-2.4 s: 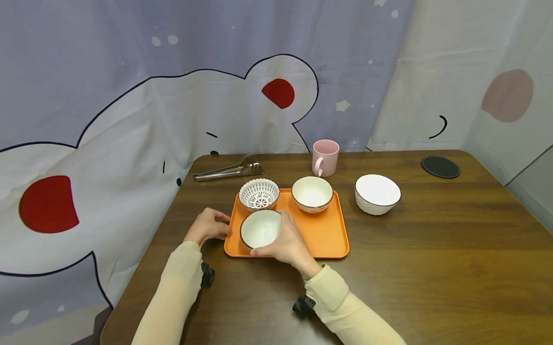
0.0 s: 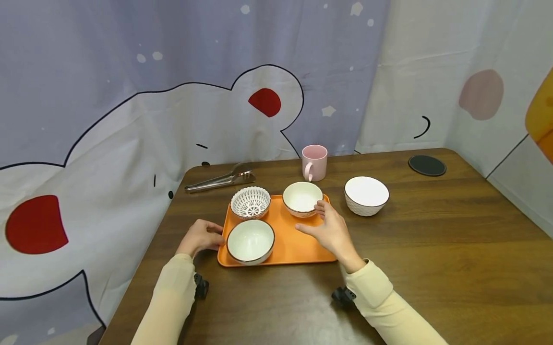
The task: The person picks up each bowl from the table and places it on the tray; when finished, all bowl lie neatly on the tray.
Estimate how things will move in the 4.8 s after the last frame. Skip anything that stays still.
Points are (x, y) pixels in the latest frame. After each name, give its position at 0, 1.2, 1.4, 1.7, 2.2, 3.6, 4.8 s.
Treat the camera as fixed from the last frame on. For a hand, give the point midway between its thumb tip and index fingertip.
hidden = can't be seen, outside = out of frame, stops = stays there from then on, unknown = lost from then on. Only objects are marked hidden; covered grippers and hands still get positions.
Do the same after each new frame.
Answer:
white textured bowl with dark rim: (366, 196) (366, 196) (366, 196) (366, 196) (366, 195) (367, 192) (352, 209)
right hand: (304, 212) (351, 198) (357, 195) (364, 193) (365, 192) (365, 193) (351, 208)

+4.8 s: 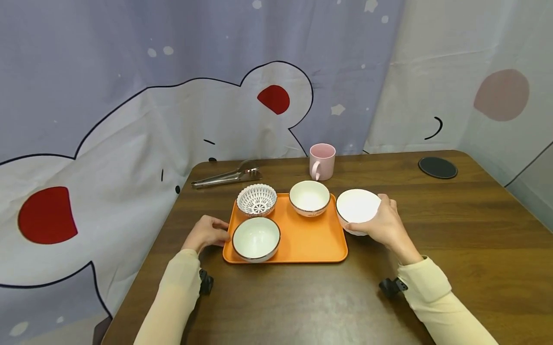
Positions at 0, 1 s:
white textured bowl with dark rim: (359, 210) (337, 222)
right hand: (359, 209) (338, 222)

